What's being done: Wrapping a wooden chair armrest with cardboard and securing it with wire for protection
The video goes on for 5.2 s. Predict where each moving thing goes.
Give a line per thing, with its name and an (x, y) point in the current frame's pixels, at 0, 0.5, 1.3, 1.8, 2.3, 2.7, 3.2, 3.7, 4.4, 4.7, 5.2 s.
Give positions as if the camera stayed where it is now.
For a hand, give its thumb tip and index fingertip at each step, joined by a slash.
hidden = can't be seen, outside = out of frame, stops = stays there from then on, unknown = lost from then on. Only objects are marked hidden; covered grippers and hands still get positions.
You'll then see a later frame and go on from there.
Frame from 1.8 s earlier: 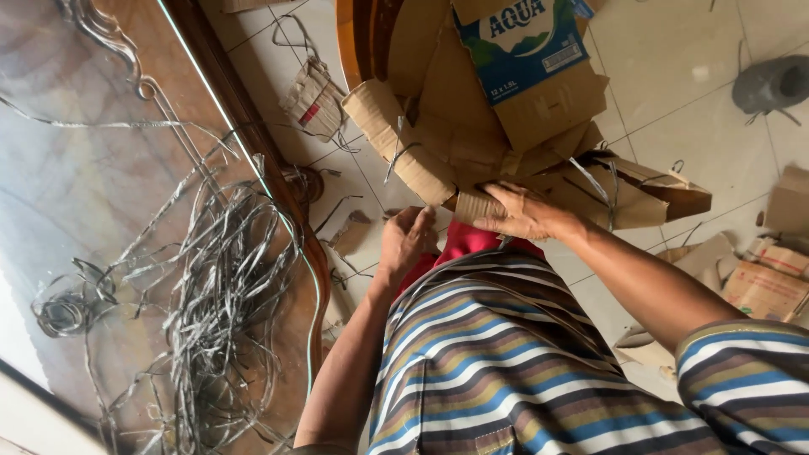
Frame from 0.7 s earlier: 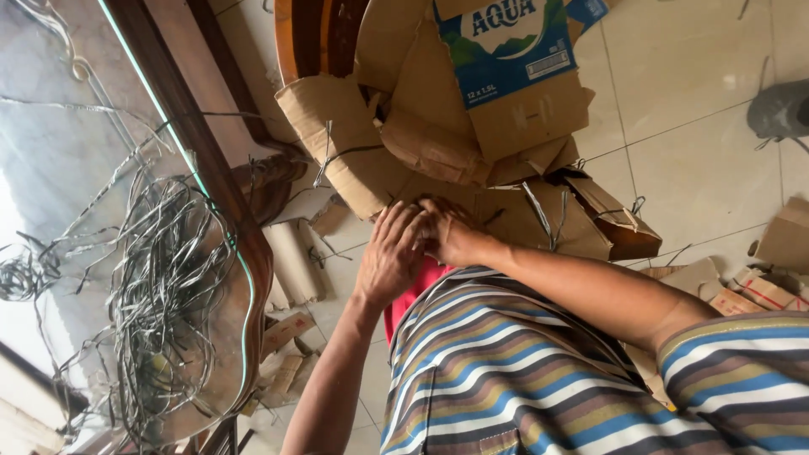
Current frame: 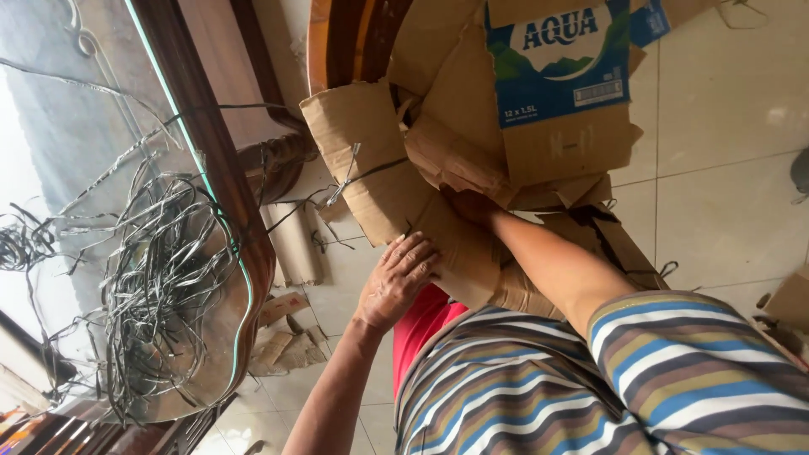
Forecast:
long grey plastic tie strand: hidden hidden hidden hidden hidden hidden hidden (177, 281) (43, 315) (110, 255) (324, 295)
short grey plastic tie strand: hidden hidden hidden (201, 360) (184, 389) (234, 354) hidden hidden hidden hidden hidden
small corrugated cardboard piece: (461, 259) (466, 272) (446, 276) stops
left hand: (437, 277)/(441, 256) (441, 278)/(442, 256) (293, 325)/(292, 317) (219, 367)/(228, 364) (156, 362)/(175, 338) (118, 372)/(145, 358) (109, 395)/(108, 398) (138, 380)/(92, 387) (150, 306)/(133, 298) (142, 307)/(141, 293) (125, 330)/(92, 327)
right hand: (439, 184)/(451, 202) (429, 196)/(429, 190) (230, 269)/(225, 264) (206, 349)/(186, 347) (178, 410)/(189, 406) (282, 319)/(299, 319) (212, 286)/(198, 269) (186, 285)/(186, 280) (48, 316)/(44, 317) (156, 254)/(104, 279) (347, 281)/(267, 258)

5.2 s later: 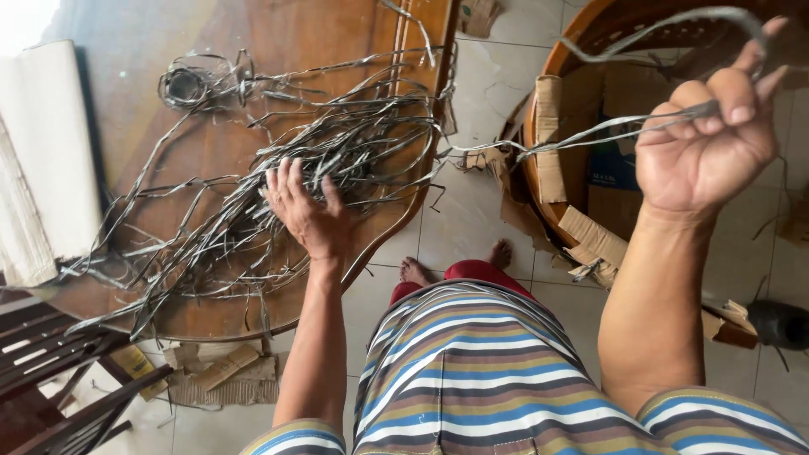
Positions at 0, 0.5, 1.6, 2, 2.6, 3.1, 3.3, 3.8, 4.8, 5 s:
long grey plastic tie strand: (702, 111) (631, 148) (580, 173) (523, 180) (556, 175) (620, 153) (632, 153) (651, 205) (632, 209) (685, 147)
left hand: (325, 178)/(301, 160) (522, 193)/(509, 198) (536, 236)/(531, 237) (508, 164)/(529, 177) (566, 205)/(553, 179) (440, 162)/(434, 175) (451, 166)/(440, 182) (492, 178)/(480, 183) (558, 212)/(560, 206) (598, 199)/(617, 168)
right hand: (771, 78)/(765, 32) (677, 116)/(671, 91) (610, 139)/(597, 121) (549, 182)/(531, 175) (597, 157)/(577, 171) outside outside outside (659, 215)/(639, 225) (717, 198)/(698, 203)

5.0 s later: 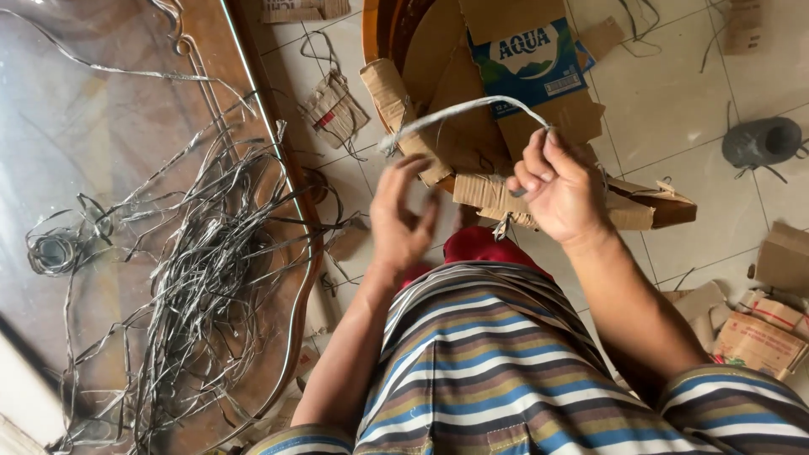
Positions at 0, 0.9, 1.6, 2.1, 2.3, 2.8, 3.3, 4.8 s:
long grey plastic tie strand: (493, 101) (513, 209) (499, 169) (471, 175) (476, 183) (461, 164) (442, 222) (458, 234)
small corrugated cardboard piece: (487, 192) (487, 192) (521, 178) (513, 195) (510, 190) (503, 198) (486, 199) (479, 201)
left hand: (439, 192)/(436, 159) (416, 237)/(412, 232) (512, 217)/(503, 190) (522, 214)/(506, 185) (522, 213)/(506, 186) (516, 217)/(499, 187) (513, 217)/(497, 186) (467, 255)/(463, 261)
right hand: (546, 137)/(532, 149) (517, 147)/(520, 151) (493, 184)/(493, 184) (470, 180)/(468, 178) (466, 170)/(468, 174) (443, 166)/(453, 181) (440, 176)/(460, 184) (457, 156)/(464, 161)

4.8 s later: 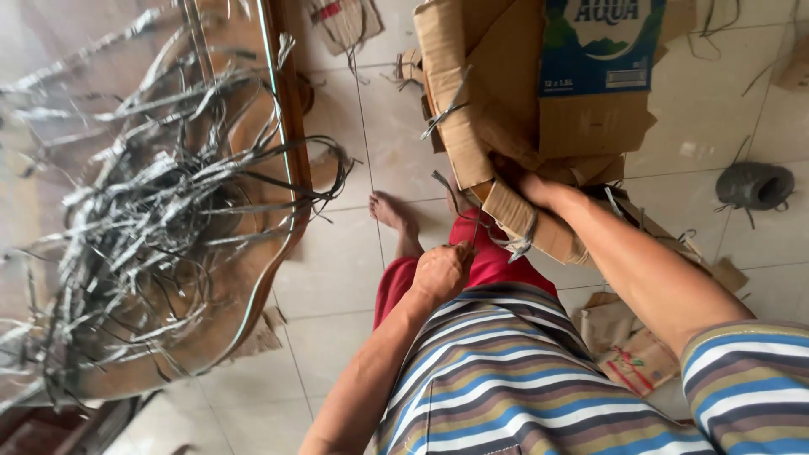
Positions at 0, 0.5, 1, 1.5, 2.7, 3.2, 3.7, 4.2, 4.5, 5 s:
long grey plastic tie strand: (473, 234) (472, 232) (508, 242) (521, 250) (550, 277) (575, 264) (569, 265) (613, 277) (567, 289) (624, 214)
small corrugated cardboard piece: (512, 210) (514, 206) (522, 207) (552, 232) stops
left hand: (473, 255)/(465, 259) (463, 260)/(454, 263) (506, 263)/(488, 277) (505, 303)/(490, 314) (549, 275)/(552, 267) (566, 277)/(558, 278) (575, 295)/(581, 299) (712, 327)/(707, 318) (546, 287)/(559, 264) (547, 253)/(559, 246)
right hand: (508, 154)/(508, 153) (524, 219)/(514, 184) (527, 249)/(530, 234) (549, 229)/(554, 227) (558, 273)/(545, 286) (580, 265)/(566, 274) (594, 236)/(577, 230) (563, 287)/(559, 287) (586, 296)/(576, 306) (644, 253)/(614, 265)

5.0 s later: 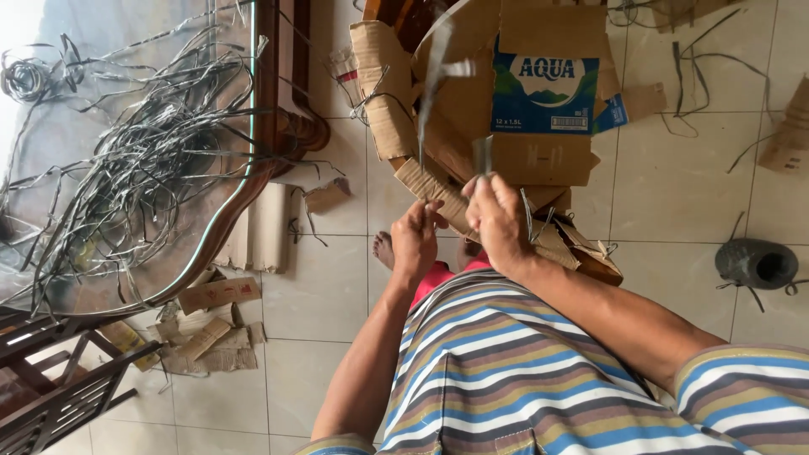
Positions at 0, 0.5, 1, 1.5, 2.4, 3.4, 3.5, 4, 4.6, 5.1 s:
long grey plastic tie strand: (478, 164) (469, 169) (413, 191) (420, 206) (429, 201) (434, 200) (430, 190) (415, 189) (441, 177) (431, 173)
left hand: (431, 206)/(444, 204) (442, 214)/(436, 210) (428, 195)/(439, 221) (407, 181)/(430, 206) (392, 232)/(399, 249) (367, 179)/(377, 207) (369, 173)/(386, 201) (425, 194)/(431, 183) (445, 193)/(441, 186) (441, 184)/(443, 197)
right hand: (479, 184)/(460, 196) (418, 186)/(418, 198) (438, 208)/(426, 186) (434, 213)/(435, 217) (470, 178)/(474, 188) (444, 145)/(451, 150) (438, 175)/(431, 161) (420, 187)/(422, 200) (458, 143)/(446, 140) (436, 130)/(424, 115)

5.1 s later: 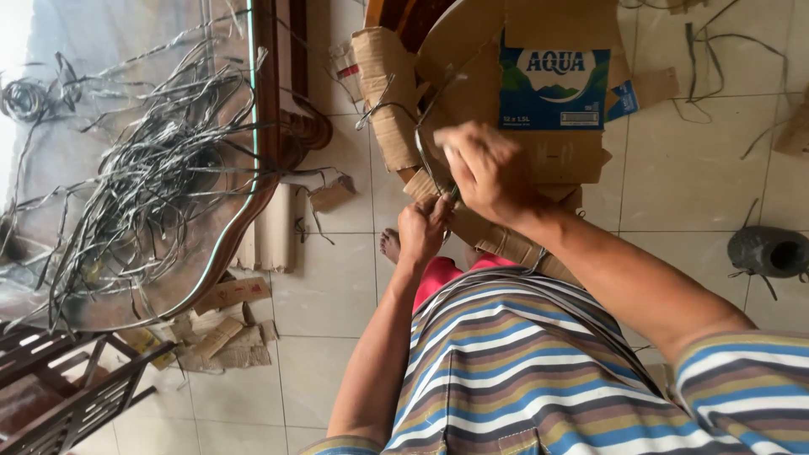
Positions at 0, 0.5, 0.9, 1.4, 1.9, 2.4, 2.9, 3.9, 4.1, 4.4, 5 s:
long grey plastic tie strand: (442, 190) (441, 191) (438, 201) (446, 208) (446, 209) (447, 205) (454, 195) stops
left hand: (452, 197)/(454, 209) (452, 205)/(448, 203) (446, 217)/(430, 197) (440, 220)/(442, 215) (438, 223)/(436, 228) (421, 229)/(417, 237) (382, 259)/(380, 267) (407, 224)/(411, 231) (408, 254)/(409, 257) (382, 277)/(385, 277) (323, 298)/(330, 295)
right hand: (448, 151)/(435, 136) (448, 213)/(443, 199) (448, 211)/(447, 208) (448, 209)/(443, 215) (443, 215)/(443, 217) (450, 195)/(458, 196) (545, 165)/(546, 142) (510, 271)/(515, 232) (514, 258)/(519, 233) (523, 217)/(517, 215) (310, 171)/(316, 151)

